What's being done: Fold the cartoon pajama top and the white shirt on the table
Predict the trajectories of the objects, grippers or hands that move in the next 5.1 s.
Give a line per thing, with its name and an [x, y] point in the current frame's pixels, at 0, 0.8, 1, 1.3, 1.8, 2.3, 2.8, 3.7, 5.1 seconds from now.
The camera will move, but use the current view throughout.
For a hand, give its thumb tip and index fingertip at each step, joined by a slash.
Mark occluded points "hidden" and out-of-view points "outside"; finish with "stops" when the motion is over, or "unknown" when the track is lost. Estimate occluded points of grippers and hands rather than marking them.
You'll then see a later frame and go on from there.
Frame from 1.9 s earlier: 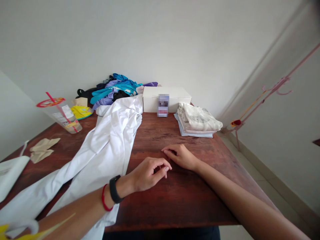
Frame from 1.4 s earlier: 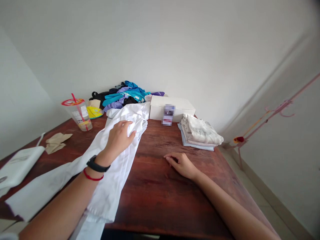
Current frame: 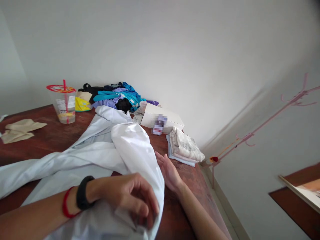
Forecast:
white collared shirt: [122, 168] [120, 196] [120, 196] [120, 196] [120, 196] [120, 196] [120, 196] [120, 196] [126, 154]
left hand: [150, 214]/[151, 214] [154, 177]/[150, 182] [154, 177]/[151, 182] [153, 176]/[151, 182] [154, 176]/[152, 182] [154, 176]/[152, 182] [155, 176]/[152, 183] [155, 175]/[152, 181] [148, 174]/[154, 160]
right hand: [164, 154]/[153, 153] [154, 166]/[150, 157] [154, 165]/[150, 158] [154, 166]/[150, 159] [154, 165]/[150, 158] [155, 165]/[150, 158] [155, 166]/[150, 157] [155, 166]/[150, 157] [156, 162]/[152, 156]

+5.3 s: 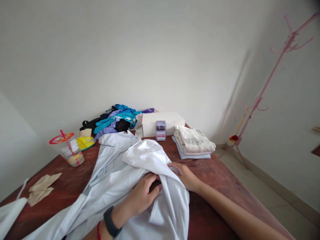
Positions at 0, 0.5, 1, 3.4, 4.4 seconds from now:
white collared shirt: [135, 177] [141, 174] [136, 184] [141, 206] [156, 218]
left hand: [162, 186]/[166, 180] [162, 188]/[167, 182] [162, 194]/[163, 179] [133, 159]/[135, 157] [190, 198]/[184, 178]
right hand: [168, 172]/[163, 168] [169, 172]/[164, 168] [170, 173]/[164, 170] [170, 172]/[165, 168] [175, 167]/[170, 154]

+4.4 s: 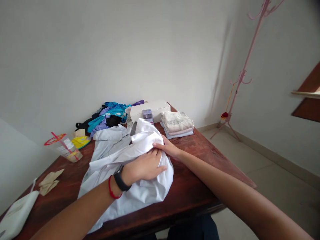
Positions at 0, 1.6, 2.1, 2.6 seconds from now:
white collared shirt: [140, 183] [155, 192] [162, 179] [160, 187]
left hand: [166, 164]/[164, 152] [163, 146]/[180, 160] [135, 145]/[145, 155] [140, 156]/[145, 152]

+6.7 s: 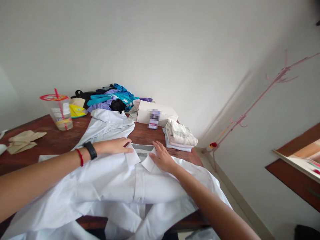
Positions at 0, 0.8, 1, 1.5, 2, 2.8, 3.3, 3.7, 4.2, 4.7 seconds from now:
left hand: [132, 150]/[132, 143] [135, 149]/[136, 142] [136, 149]/[137, 141] [135, 148]/[137, 141] [136, 146]/[137, 138] [134, 143]/[138, 139] [130, 139]/[137, 139] [128, 142]/[131, 147] stops
right hand: [151, 155]/[152, 144] [157, 151]/[156, 143] [156, 151]/[155, 144] [156, 152]/[154, 146] [157, 151]/[154, 147] [159, 149]/[165, 156] stops

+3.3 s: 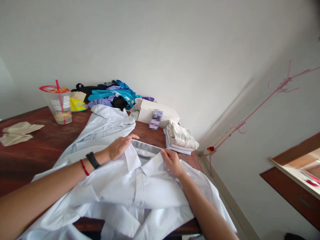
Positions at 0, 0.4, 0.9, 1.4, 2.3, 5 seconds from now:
left hand: [131, 138]/[138, 138] [130, 141]/[132, 147] [129, 142]/[133, 146] [130, 141]/[131, 147] [131, 142]/[127, 146] unknown
right hand: [162, 150]/[166, 159] [161, 149]/[165, 158] [160, 150]/[164, 159] [160, 150]/[165, 159] [160, 151]/[165, 158] [155, 156]/[159, 158]

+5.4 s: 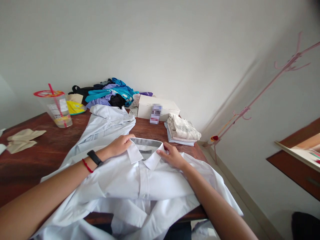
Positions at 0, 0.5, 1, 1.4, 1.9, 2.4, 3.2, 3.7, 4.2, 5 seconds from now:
white collared shirt: [144, 183] [144, 182] [145, 183] [144, 182] [145, 182] [145, 182] [144, 183] [144, 179] [143, 176] [137, 178]
right hand: [158, 150]/[162, 153] [158, 150]/[162, 153] [158, 151]/[163, 153] [158, 151]/[163, 153] [158, 151]/[163, 153] [158, 151]/[163, 153] [160, 146]/[167, 152] [161, 145]/[161, 144] [164, 144]/[162, 137] [160, 152]/[158, 148]

